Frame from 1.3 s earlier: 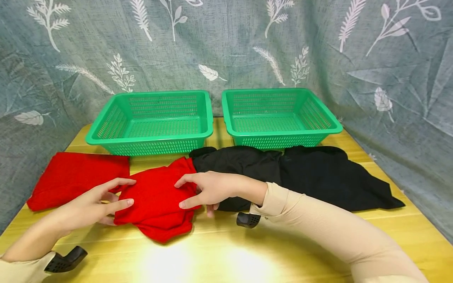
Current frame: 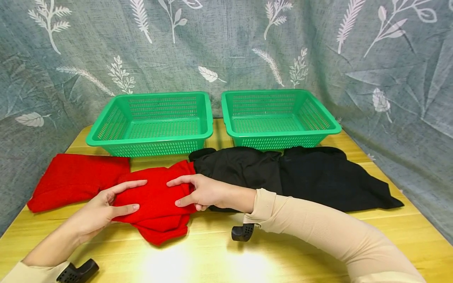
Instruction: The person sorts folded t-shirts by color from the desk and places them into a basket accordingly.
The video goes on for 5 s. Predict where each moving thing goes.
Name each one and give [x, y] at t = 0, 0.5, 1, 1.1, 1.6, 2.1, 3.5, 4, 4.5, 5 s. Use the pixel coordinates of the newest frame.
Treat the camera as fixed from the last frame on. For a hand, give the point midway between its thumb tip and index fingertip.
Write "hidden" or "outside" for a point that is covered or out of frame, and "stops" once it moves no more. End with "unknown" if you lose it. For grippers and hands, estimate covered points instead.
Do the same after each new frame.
folded red t-shirt: [154, 202] [151, 199] [147, 190] [146, 188] [148, 173] [151, 157] [154, 114] [155, 111] [158, 108] [160, 111]
left hand: [153, 191] [148, 186] [141, 180] [141, 179] [142, 164] [145, 145] [150, 105] [153, 102] [157, 102] [159, 106]
right hand: [178, 194] [175, 191] [173, 184] [173, 182] [175, 166] [179, 148] [182, 107] [181, 102] [183, 101] [184, 105]

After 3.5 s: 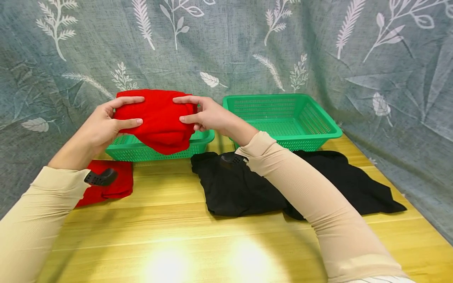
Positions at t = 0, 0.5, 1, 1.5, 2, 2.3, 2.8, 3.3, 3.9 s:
folded red t-shirt: [157, 119] [158, 116] [160, 112] [162, 115] [162, 121] [163, 126] [169, 132] stops
left hand: [153, 110] [156, 107] [159, 106] [161, 111] [159, 119] [156, 128] [152, 128] [147, 128] [133, 128]
right hand: [184, 111] [183, 107] [185, 106] [186, 110] [184, 116] [187, 120] [189, 121] [192, 119] [183, 125]

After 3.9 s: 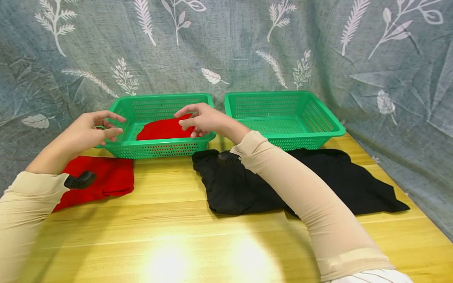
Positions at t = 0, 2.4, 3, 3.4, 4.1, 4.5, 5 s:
folded red t-shirt: [97, 180] [99, 187] [124, 197] [147, 203] [149, 201] [145, 201] [145, 200]
left hand: [134, 125] [90, 184] [116, 193] [140, 200] [136, 185] [143, 188] [147, 188]
right hand: [184, 122] [136, 192] [160, 206] [185, 206] [181, 193] [172, 190] [168, 188]

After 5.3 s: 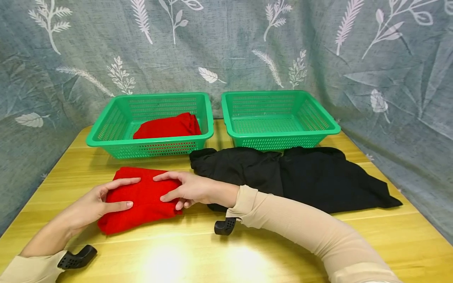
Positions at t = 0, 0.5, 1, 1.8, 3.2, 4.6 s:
folded red t-shirt: [142, 197] [142, 198] [142, 197] [134, 178] [155, 125] [158, 117]
left hand: [146, 188] [146, 189] [146, 189] [132, 172] [155, 117] [150, 111]
right hand: [165, 189] [163, 191] [164, 190] [161, 172] [183, 119] [183, 112]

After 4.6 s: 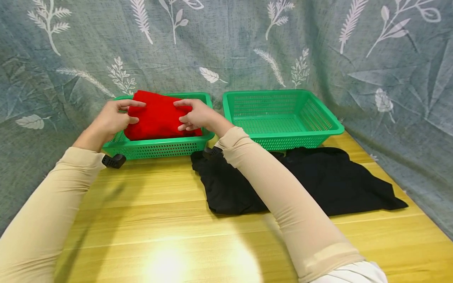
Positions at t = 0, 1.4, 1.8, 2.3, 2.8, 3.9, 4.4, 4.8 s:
folded red t-shirt: [159, 118] [169, 126] stops
folded black t-shirt: [234, 184] [234, 184] [234, 184] [234, 184] [234, 184] [240, 192] [227, 195] [226, 195]
left hand: [151, 112] [179, 130] [198, 149] [218, 170] [224, 180] [216, 187] [206, 188] [201, 183]
right hand: [184, 112] [206, 125] [224, 138] [247, 157] [260, 168] [252, 179] [243, 187] [246, 185]

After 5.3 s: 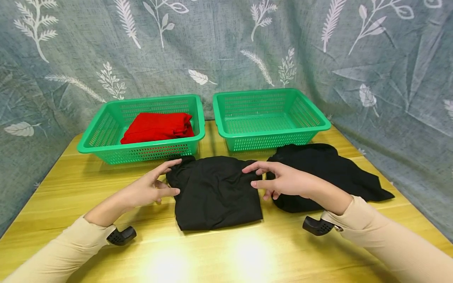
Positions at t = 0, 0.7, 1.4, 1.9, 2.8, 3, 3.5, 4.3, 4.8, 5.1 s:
folded black t-shirt: [216, 193] [216, 196] [214, 196] [214, 197] [214, 191] [216, 187] [222, 171] [247, 134] [261, 120] [265, 117]
left hand: [187, 174] [196, 183] [202, 181] [203, 182] [204, 177] [205, 173] [210, 156] [234, 120] [248, 108] [253, 104]
right hand: [252, 177] [240, 188] [232, 184] [231, 184] [234, 178] [236, 174] [245, 157] [270, 120] [281, 108] [284, 104]

